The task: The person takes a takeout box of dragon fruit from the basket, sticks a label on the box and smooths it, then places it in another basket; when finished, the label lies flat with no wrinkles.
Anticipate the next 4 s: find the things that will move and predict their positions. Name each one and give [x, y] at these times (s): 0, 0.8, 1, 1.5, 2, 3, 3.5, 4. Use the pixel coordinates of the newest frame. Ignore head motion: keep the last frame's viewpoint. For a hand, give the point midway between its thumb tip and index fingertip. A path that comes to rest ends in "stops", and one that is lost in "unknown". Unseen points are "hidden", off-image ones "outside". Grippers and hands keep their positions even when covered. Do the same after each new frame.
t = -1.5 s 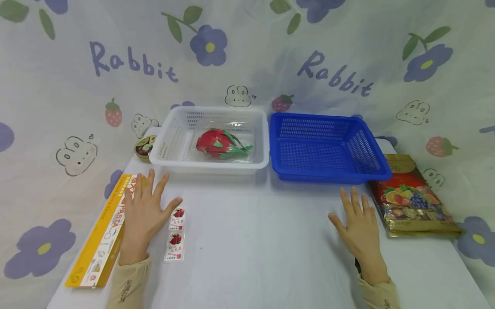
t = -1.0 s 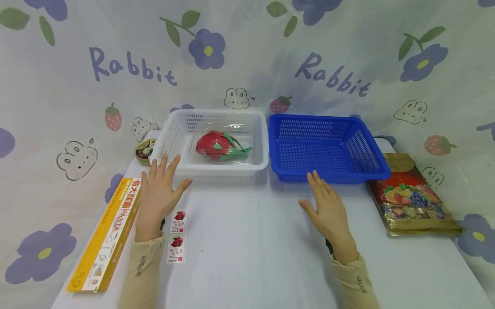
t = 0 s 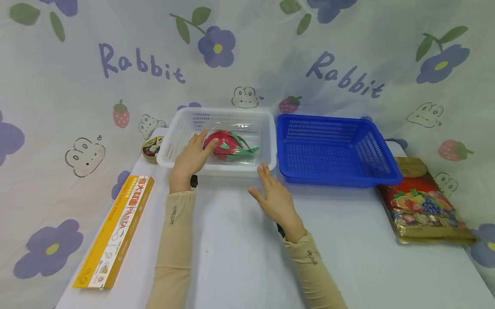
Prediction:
clear takeout box of dragon fruit: [230, 143] [232, 143] [232, 143] [234, 141] [233, 136] [232, 133] [232, 133] [236, 122]
left hand: [205, 134] [207, 130] [209, 130] [207, 143] [205, 138] [208, 124] stops

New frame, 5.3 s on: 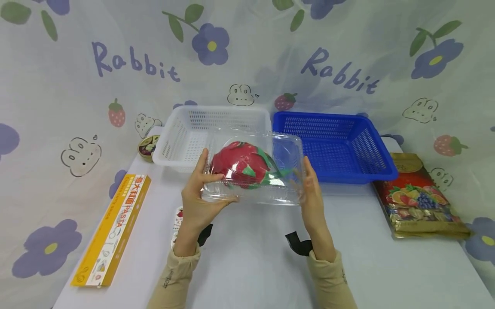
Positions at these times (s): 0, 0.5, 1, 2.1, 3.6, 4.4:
clear takeout box of dragon fruit: [254, 167] [262, 191] [266, 208] [261, 215] stops
dragon fruit label sticker: [178, 217] [178, 217] [178, 217] [178, 217] [186, 209] [226, 195]
backing strip with dragon fruit label: [176, 233] [176, 233] [176, 233] [176, 233] [183, 221] [222, 213]
left hand: [226, 187] [235, 218] [241, 233] [233, 229] [173, 231] [219, 225]
right hand: [305, 165] [301, 183] [300, 204] [291, 215] [291, 215] [282, 221]

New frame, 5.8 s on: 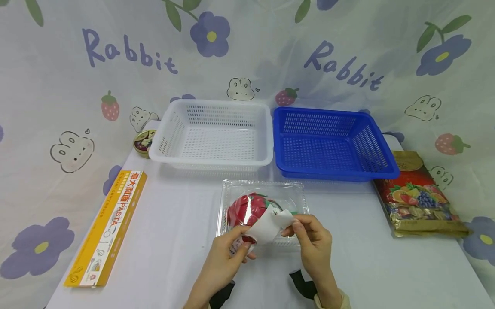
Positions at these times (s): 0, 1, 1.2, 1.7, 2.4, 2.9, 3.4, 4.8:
dragon fruit label sticker: [284, 219] [271, 207] [269, 207] [265, 205] stops
backing strip with dragon fruit label: [254, 234] [197, 230] stops
left hand: [249, 242] [173, 223] [190, 217] [260, 227] [264, 231] [259, 235] [259, 234] [256, 208]
right hand: [288, 223] [272, 219] [270, 217] [266, 217] [264, 217] [260, 212] [265, 215] [265, 211]

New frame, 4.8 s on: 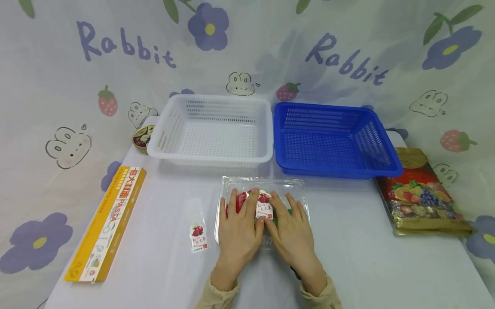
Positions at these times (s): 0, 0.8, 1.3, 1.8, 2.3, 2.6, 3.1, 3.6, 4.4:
clear takeout box of dragon fruit: [263, 212] [262, 213] [266, 212] [287, 198] [316, 176] [329, 159] [328, 134] [324, 124] [323, 127]
dragon fruit label sticker: [264, 205] [265, 205] [268, 201] [283, 186] [313, 162] [324, 146] [327, 123] [321, 109] [321, 115]
left hand: [255, 206] [227, 210] [232, 209] [246, 198] [278, 180] [286, 169] [286, 161] [288, 166] [291, 161]
right hand: [264, 209] [291, 218] [291, 226] [309, 224] [344, 201] [353, 181] [353, 151] [343, 131] [342, 128]

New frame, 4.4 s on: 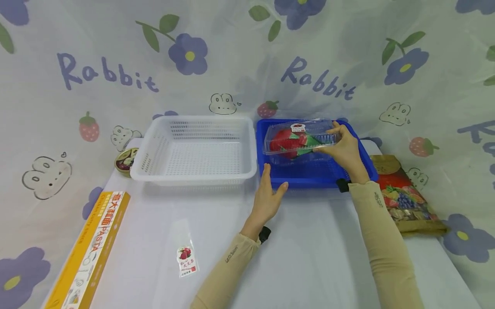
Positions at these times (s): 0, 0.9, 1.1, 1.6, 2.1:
clear takeout box of dragon fruit: [302, 139] [299, 143] [300, 144] [298, 148] [298, 152]
dragon fruit label sticker: [299, 128] [295, 131] [295, 131] [298, 140] [300, 144]

